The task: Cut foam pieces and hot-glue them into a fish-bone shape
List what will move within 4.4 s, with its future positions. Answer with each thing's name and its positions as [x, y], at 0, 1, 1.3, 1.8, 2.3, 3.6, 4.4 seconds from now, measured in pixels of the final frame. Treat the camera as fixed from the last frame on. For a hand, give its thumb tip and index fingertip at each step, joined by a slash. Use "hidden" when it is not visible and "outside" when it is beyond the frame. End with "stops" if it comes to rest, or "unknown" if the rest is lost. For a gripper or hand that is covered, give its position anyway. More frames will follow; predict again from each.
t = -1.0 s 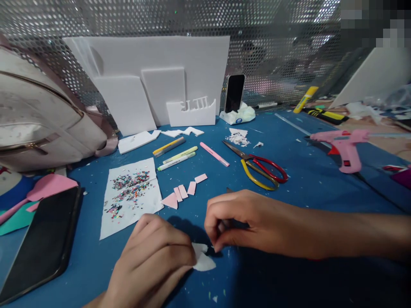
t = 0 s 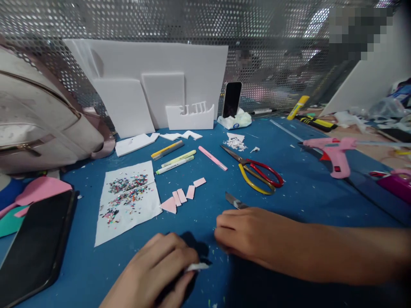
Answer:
red utility knife: [236, 201] [236, 201] [236, 201] [272, 228] hidden [265, 219] [289, 262]
pink V-notched foam fish tail: [198, 267] [191, 262] [192, 256] [191, 245] [194, 250] [193, 251] [193, 244]
left hand: [186, 264]/[197, 263] [192, 272]/[191, 250] [188, 263]/[198, 245] [177, 249]/[201, 234] [180, 249]/[197, 239] [80, 237]/[71, 198] [190, 297]/[216, 284]
right hand: [232, 247]/[228, 254] [229, 166]/[228, 168] [237, 215]/[250, 215] [259, 233]/[261, 215] unknown

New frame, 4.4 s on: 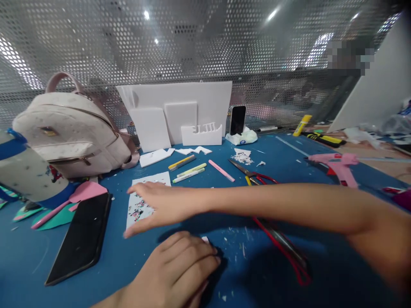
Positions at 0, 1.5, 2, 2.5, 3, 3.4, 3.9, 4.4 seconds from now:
red utility knife: [276, 239] [276, 239] [276, 239] [276, 239] [276, 239] [276, 239] [276, 239] [265, 220]
pink V-notched foam fish tail: [205, 240] [204, 249] [203, 247] [206, 251] [207, 249] [208, 253] [209, 248] [210, 245]
left hand: [204, 271]/[224, 263] [204, 299]/[217, 279] [201, 294]/[218, 279] [211, 284]/[209, 240] [198, 245]/[210, 231] [214, 259]/[212, 233] [206, 249]/[210, 235] [198, 244]/[212, 231]
right hand: [122, 245]/[128, 194] [39, 249]/[86, 192] [87, 208]/[103, 200] [217, 230]/[203, 224] [235, 263]/[222, 270] [230, 234]/[223, 246] [230, 223]/[231, 228] [249, 214]/[275, 214]

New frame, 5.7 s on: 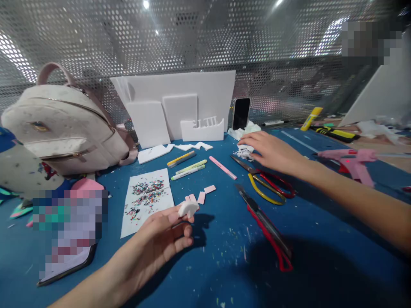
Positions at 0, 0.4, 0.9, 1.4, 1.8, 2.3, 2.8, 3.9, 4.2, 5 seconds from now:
pink V-notched foam fish tail: [188, 209] [189, 204] [186, 207] [216, 244] [216, 241] stops
pink triangular foam fish head: [181, 208] [181, 208] [181, 208] [182, 209] [181, 223] [182, 235] [183, 248] [183, 258] [187, 258] [182, 255]
long pink foam strip: [187, 198] [187, 198] [187, 198] [187, 198] [187, 198] [191, 206] [200, 240] [205, 240] [205, 245] [201, 255]
left hand: [179, 212]/[190, 212] [193, 223]/[202, 221] [171, 201]/[172, 195] [181, 213]/[188, 198] [192, 229]/[187, 201] [183, 248]/[187, 226] [184, 261]/[181, 241] [183, 275]/[173, 259] [180, 280]/[179, 261] [193, 270]/[183, 242]
right hand: [249, 151]/[238, 148] [209, 215]/[199, 208] [188, 218]/[188, 202] [225, 257]/[210, 241] [216, 237]/[208, 221] [196, 216]/[192, 205] [208, 263]/[201, 238] [213, 251]/[203, 239] [212, 257]/[204, 242] [201, 238]/[194, 210]

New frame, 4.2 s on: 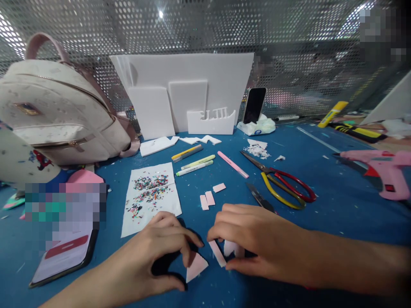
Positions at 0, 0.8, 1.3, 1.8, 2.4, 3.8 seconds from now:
pink triangular foam fish head: [196, 266] [189, 261] [187, 262] [185, 273] [185, 271] [187, 269]
long pink foam strip: [217, 253] [211, 263] stops
wide pink foam strip: [210, 198] [210, 198] [212, 224] [202, 266] stops
short pink foam strip: [219, 187] [219, 187] [219, 187] [219, 187] [219, 187] [224, 228]
left hand: [189, 293]/[188, 271] [202, 280]/[191, 247] [203, 279]/[190, 247] [187, 277]/[184, 255] [194, 280]/[188, 253] [191, 274]/[189, 251]
right hand: [226, 268]/[215, 250] [213, 245]/[204, 212] [215, 234]/[208, 214] [213, 303]/[207, 242] [222, 233]/[216, 205] [229, 229]/[219, 221]

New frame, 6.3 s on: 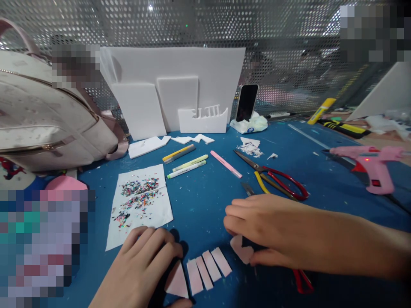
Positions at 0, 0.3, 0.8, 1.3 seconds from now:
pink V-notched foam fish tail: [241, 249] [236, 251] [236, 259] [236, 259]
left hand: [195, 299]/[182, 260] [192, 292]/[184, 256] [188, 277]/[193, 258] [205, 291]/[196, 256]
right hand: [250, 261]/[240, 240] [241, 288]/[225, 240] [226, 282]/[222, 248] [219, 286]/[215, 251]

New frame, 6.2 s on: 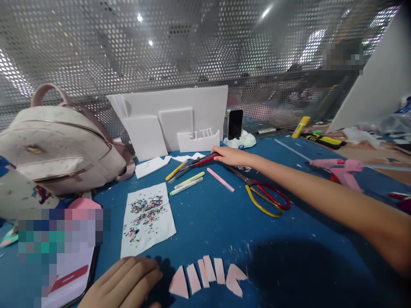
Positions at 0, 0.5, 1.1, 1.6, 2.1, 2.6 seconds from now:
right hand: [213, 161]/[212, 156] [211, 161]/[210, 155] [216, 149]/[213, 143] [187, 138]/[183, 137] [219, 150]/[214, 157] [207, 160]/[202, 166]

